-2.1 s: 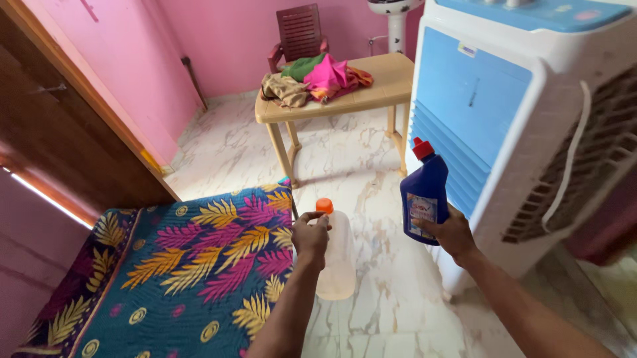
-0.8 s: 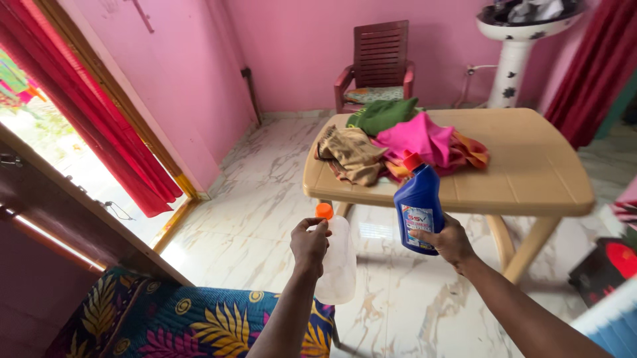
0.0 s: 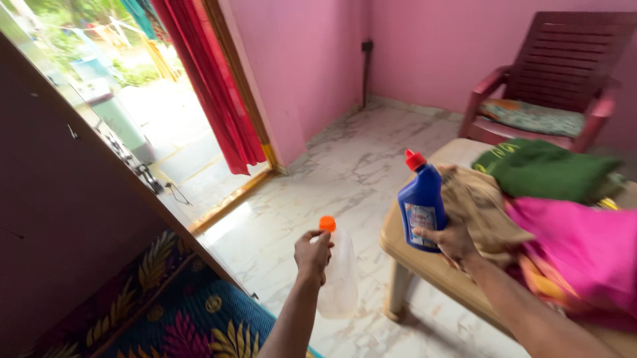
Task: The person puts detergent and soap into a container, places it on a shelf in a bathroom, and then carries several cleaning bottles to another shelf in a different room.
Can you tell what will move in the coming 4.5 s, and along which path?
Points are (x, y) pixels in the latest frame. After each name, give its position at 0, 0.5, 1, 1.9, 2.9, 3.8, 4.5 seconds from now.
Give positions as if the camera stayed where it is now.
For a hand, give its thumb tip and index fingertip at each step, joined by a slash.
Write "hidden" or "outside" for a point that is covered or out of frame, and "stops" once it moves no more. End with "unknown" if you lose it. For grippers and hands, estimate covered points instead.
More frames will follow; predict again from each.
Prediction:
translucent white jug with orange cap: (337, 271) (281, 214) (247, 194) (218, 143) (166, 107) (113, 98) (96, 105)
blue cleaner bottle with red cap: (422, 207) (335, 166) (270, 138) (244, 105) (191, 87) (136, 80) (109, 88)
left hand: (326, 235)/(325, 235) (268, 189)/(267, 190) (234, 175)/(234, 177) (206, 125)/(206, 128) (152, 96)/(152, 98) (99, 88)/(100, 91) (80, 99)/(81, 101)
right hand: (414, 234)/(416, 218) (331, 181)/(333, 171) (273, 150)/(271, 143) (243, 113)/(245, 110) (193, 93)/(193, 88) (137, 85)/(139, 80) (112, 91)/(111, 87)

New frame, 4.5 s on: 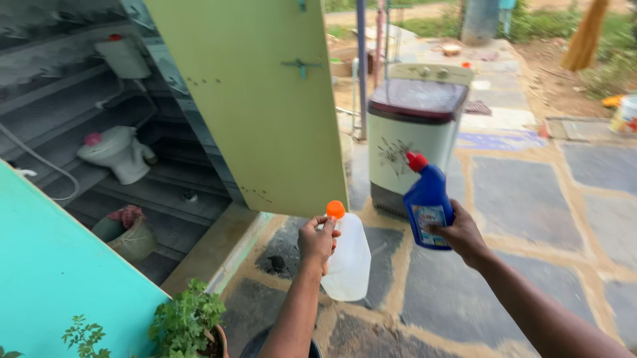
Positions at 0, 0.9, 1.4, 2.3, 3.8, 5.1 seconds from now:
translucent white jug with orange cap: (347, 255) (224, 185) (183, 181) (116, 147) (62, 86) (94, 58)
blue cleaner bottle with red cap: (429, 207) (278, 146) (223, 134) (162, 115) (105, 71) (139, 39)
left hand: (332, 216)/(332, 219) (209, 163)/(210, 167) (162, 162)/(163, 165) (95, 135)/(97, 136) (48, 76)/(50, 79) (88, 47)/(88, 45)
right hand: (425, 227)/(435, 204) (277, 158)/(282, 143) (226, 141)/(226, 129) (163, 120)/(164, 112) (105, 77)/(109, 72) (136, 47)/(143, 42)

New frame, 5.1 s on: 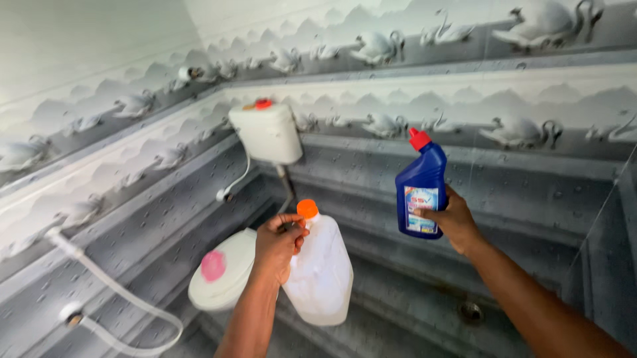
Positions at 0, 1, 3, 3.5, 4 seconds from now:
translucent white jug with orange cap: (318, 266) (393, 102) hidden hidden outside
blue cleaner bottle with red cap: (421, 190) (480, 69) outside outside outside
left hand: (305, 230)/(304, 224) (391, 62)/(393, 59) unknown
right hand: (418, 217)/(425, 194) (471, 90)/(486, 72) outside outside outside

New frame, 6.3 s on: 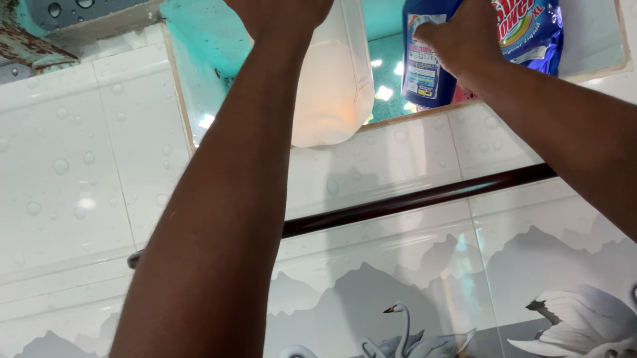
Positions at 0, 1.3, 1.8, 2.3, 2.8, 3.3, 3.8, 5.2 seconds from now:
translucent white jug with orange cap: hidden hidden hidden (328, 71) (319, 65) (318, 61) (319, 69) (322, 86)
blue cleaner bottle with red cap: (432, 45) (410, 93) (413, 95) (402, 114) stops
right hand: (414, 30)/(435, 5) (431, 87)/(441, 61) (434, 92)/(449, 80) (382, 75)/(395, 44) (359, 62)/outside (344, 97)/(372, 5) (346, 97)/(374, 20) (352, 105)/(377, 52)

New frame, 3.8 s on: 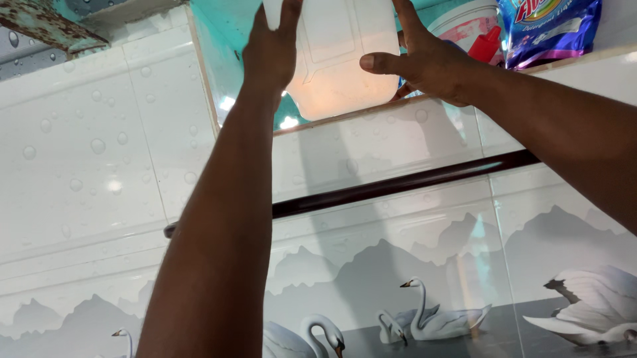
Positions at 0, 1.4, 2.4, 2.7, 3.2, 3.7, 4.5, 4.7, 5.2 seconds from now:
translucent white jug with orange cap: (338, 42) (341, 59) (212, 181) outside hidden hidden hidden hidden hidden
left hand: (295, 0)/(267, 6) (314, 47)/(261, 32) (127, 131)/(110, 129) outside unknown
right hand: (365, 69)/outside (371, 77)/(397, 23) (240, 165)/(242, 161) (45, 292)/(70, 246) unknown

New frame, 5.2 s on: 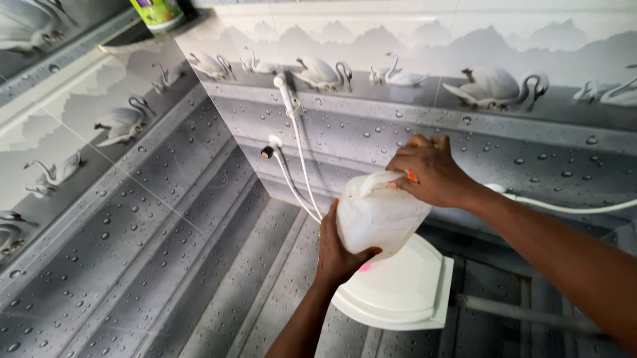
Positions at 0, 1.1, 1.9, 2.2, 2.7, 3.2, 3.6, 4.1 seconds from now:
translucent white jug with orange cap: (381, 213) (397, 263) (395, 268) (395, 268) (395, 268) hidden hidden hidden
left hand: (379, 252)/(335, 199) (353, 262)/(322, 229) (320, 269)/(305, 250) (268, 299)/(258, 286) outside outside outside unknown
right hand: (394, 186)/(392, 175) (404, 248)/(400, 248) (383, 227)/(387, 224) (341, 242)/(338, 227) outside/(177, 331) outside outside outside

